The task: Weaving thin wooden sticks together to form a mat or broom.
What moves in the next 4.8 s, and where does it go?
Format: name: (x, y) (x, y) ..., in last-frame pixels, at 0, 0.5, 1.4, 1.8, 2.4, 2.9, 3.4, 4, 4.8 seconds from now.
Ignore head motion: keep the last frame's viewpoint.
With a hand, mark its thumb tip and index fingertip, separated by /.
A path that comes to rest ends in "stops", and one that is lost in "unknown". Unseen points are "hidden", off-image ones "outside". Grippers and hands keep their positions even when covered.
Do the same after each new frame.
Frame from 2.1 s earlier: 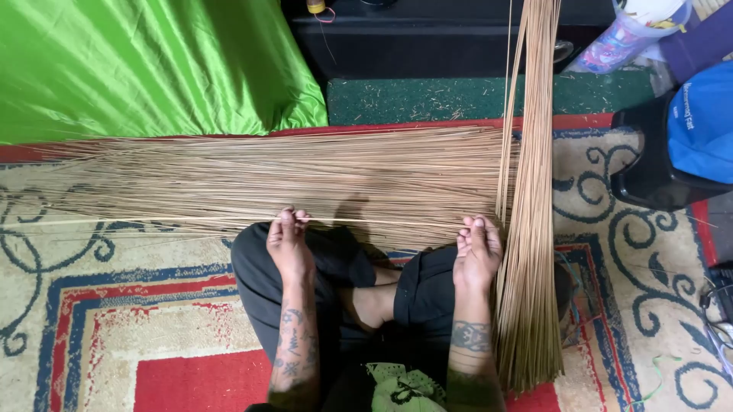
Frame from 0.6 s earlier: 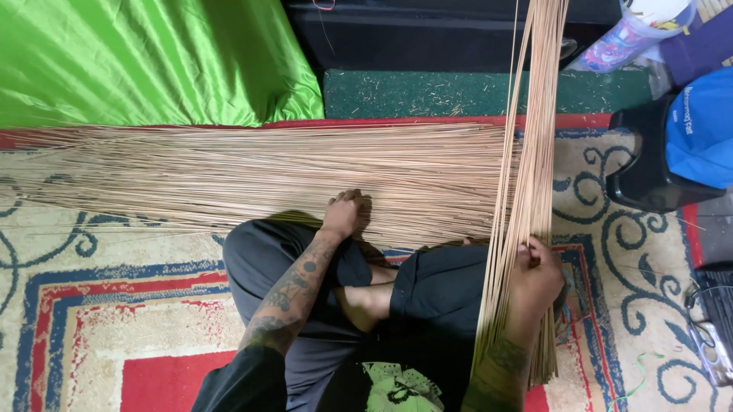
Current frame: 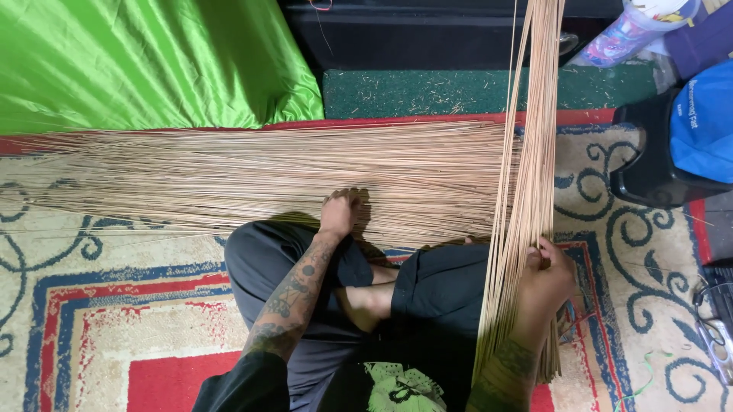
thin wooden stick: hidden (314, 209) (381, 228) (504, 213) (557, 213) (542, 234) (540, 232) (536, 233) (455, 223)
left hand: (358, 206)/(359, 206) (371, 198)/(372, 196) (392, 230)/(388, 232) (365, 217)/(364, 212) (349, 207)/(348, 205) (290, 195)/(310, 188) (295, 191)/(296, 187) (297, 193)/(297, 185) (350, 211)/(355, 200)
right hand: (533, 252)/(540, 241) (521, 235)/(529, 227) (391, 227)/(389, 221) (464, 208)/(452, 202) (472, 208)/(463, 201) (526, 223)/(518, 215) (513, 221)/(512, 213) (506, 217)/(503, 211) (442, 217)/(437, 212)

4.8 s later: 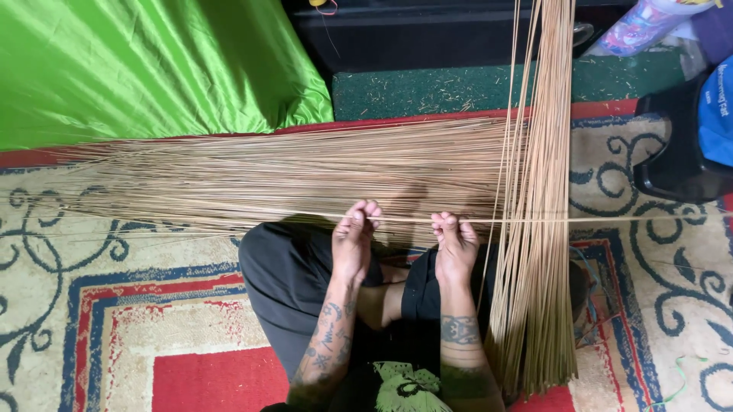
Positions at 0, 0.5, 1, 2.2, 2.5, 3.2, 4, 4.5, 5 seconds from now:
thin wooden stick: (464, 221) (459, 221) (416, 222) (293, 216) (225, 207) (255, 204) (256, 200) (264, 202) (269, 203)
thin wooden stick: hidden hidden hidden hidden (500, 123) (466, 129) (487, 129) (552, 133) hidden
left hand: (359, 211)/(364, 201) (344, 211)/(350, 202) (350, 216)/(355, 210) (308, 214)/(306, 200) (316, 213)/(316, 199) (279, 209)/(282, 197) (291, 208)/(294, 198) (295, 208)/(299, 199) (303, 209)/(306, 201)
right hand: (451, 215)/(445, 211) (464, 214)/(461, 212) (455, 219)/(452, 216) (454, 217)/(459, 209) (411, 225)/(411, 228) (412, 231)/(438, 211) (455, 227)/(491, 215) (494, 227)/(535, 225) (508, 230)/(550, 225)

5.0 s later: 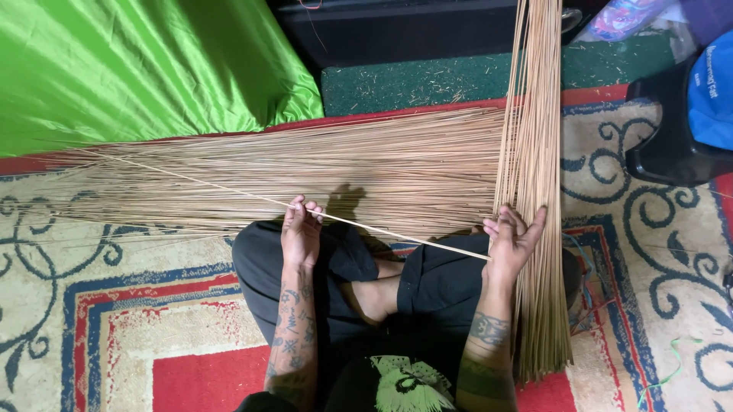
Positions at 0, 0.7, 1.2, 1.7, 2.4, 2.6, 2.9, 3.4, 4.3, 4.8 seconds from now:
bundle of thin wooden sticks: (534, 160) (534, 160) (534, 160) (534, 160) (535, 173) (522, 172) (499, 164) (489, 163) (486, 157) (465, 158)
thin wooden stick: (263, 198) (184, 159) (574, 95) (568, 203) (588, 120) (566, 126) (543, 131) hidden hidden hidden
left hand: (298, 203)/(300, 195) (291, 195)/(288, 182) (430, 257)/(434, 245) (401, 277)/(407, 271) (422, 279)/(422, 272) (456, 253)/(449, 243) (497, 228)/(479, 217) (477, 267)/(464, 256) (464, 266)/(456, 264) (454, 268)/(447, 262)
right hand: (504, 217)/(546, 211) (393, 251)/(385, 237) (452, 224)/(437, 206) (547, 209)/(558, 189) (504, 222)/(548, 218) (498, 216)/(537, 208) (477, 208)/(483, 208) (463, 177)/(465, 186) (442, 202)/(442, 205) (451, 196)/(446, 193)

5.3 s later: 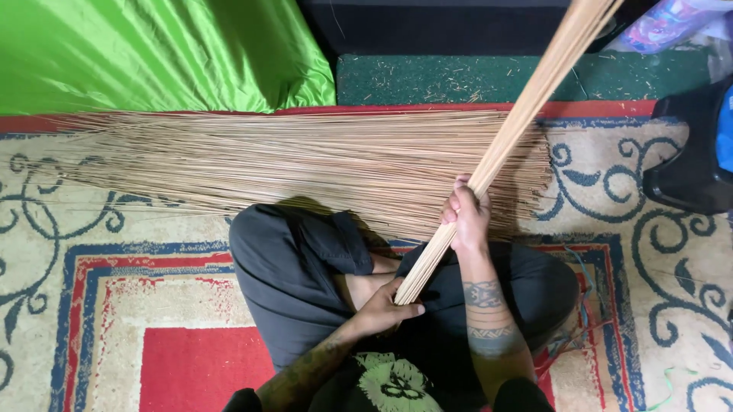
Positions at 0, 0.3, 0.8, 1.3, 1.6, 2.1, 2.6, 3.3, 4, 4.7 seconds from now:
bundle of thin wooden sticks: (508, 135) (580, 159) (612, 226) (606, 215) (605, 204) (604, 207) (610, 186) (610, 188) (602, 140) (602, 172)
left hand: (423, 313)/(417, 296) (411, 282)/(411, 261) (425, 244)/(422, 224) (423, 248)/(423, 221) (427, 244)/(424, 216) (429, 244)/(426, 228) (424, 244)/(425, 228) (427, 244)/(421, 233) (421, 238)/(418, 223) (431, 246)/(432, 231)
right hand: (459, 184)/(461, 178) (505, 183)/(516, 173) (488, 211)/(492, 206) (475, 205)/(485, 197) (449, 211)/(500, 185) (461, 206)/(466, 199) (449, 202)/(455, 197) (457, 201)/(462, 197) (402, 210)/(408, 201) (450, 201)/(453, 202)

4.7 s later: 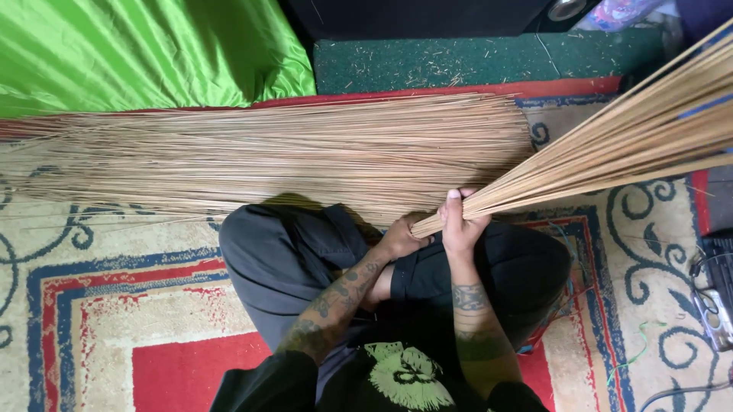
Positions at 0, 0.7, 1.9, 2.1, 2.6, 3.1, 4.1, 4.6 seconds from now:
bundle of thin wooden sticks: (596, 154) (585, 182) (618, 166) (609, 179) (606, 166) (619, 168) (537, 147) (535, 155)
left hand: (431, 238)/(430, 223) (422, 245)/(407, 213) (449, 226)/(445, 213) (450, 224)/(443, 219) (430, 227)/(423, 225) (431, 230)/(424, 226) (519, 304)/(511, 299) (422, 229)/(418, 221)
right hand: (453, 192)/(456, 193) (476, 188)/(471, 196) (448, 198)/(449, 192) (478, 188)/(480, 184) (465, 192)/(473, 191) (473, 190)/(473, 201) (510, 171)/(509, 174) (515, 191)/(523, 190)

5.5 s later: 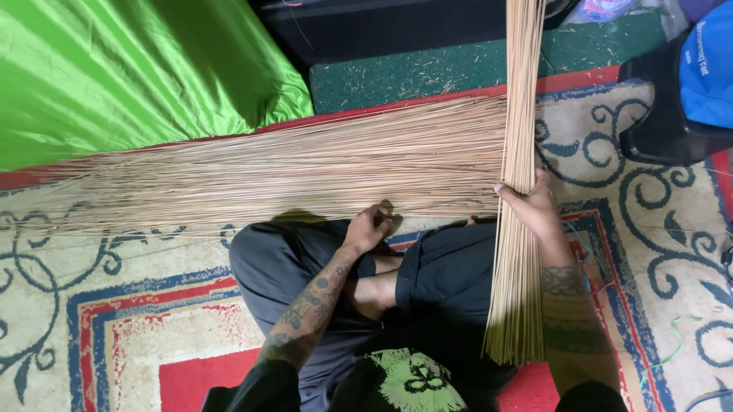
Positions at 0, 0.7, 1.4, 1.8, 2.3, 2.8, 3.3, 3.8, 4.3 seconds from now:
thin wooden stick: hidden hidden hidden hidden (300, 190) (365, 172) (454, 161) (545, 221) (636, 282)
left hand: (388, 224)/(386, 215) (376, 211)/(368, 192) (366, 207)/(365, 204) (358, 207)/(363, 203) (327, 180)/(329, 178) (344, 186)/(345, 185) (338, 182)/(340, 182) (350, 186)/(350, 184) (364, 195)/(364, 190)
right hand: (494, 188)/(530, 173) (423, 188)/(419, 173) (410, 212)/(408, 203) (414, 209)/(410, 197) (385, 194)/(375, 180) (471, 147)/(457, 137) (433, 165)/(434, 164) unknown

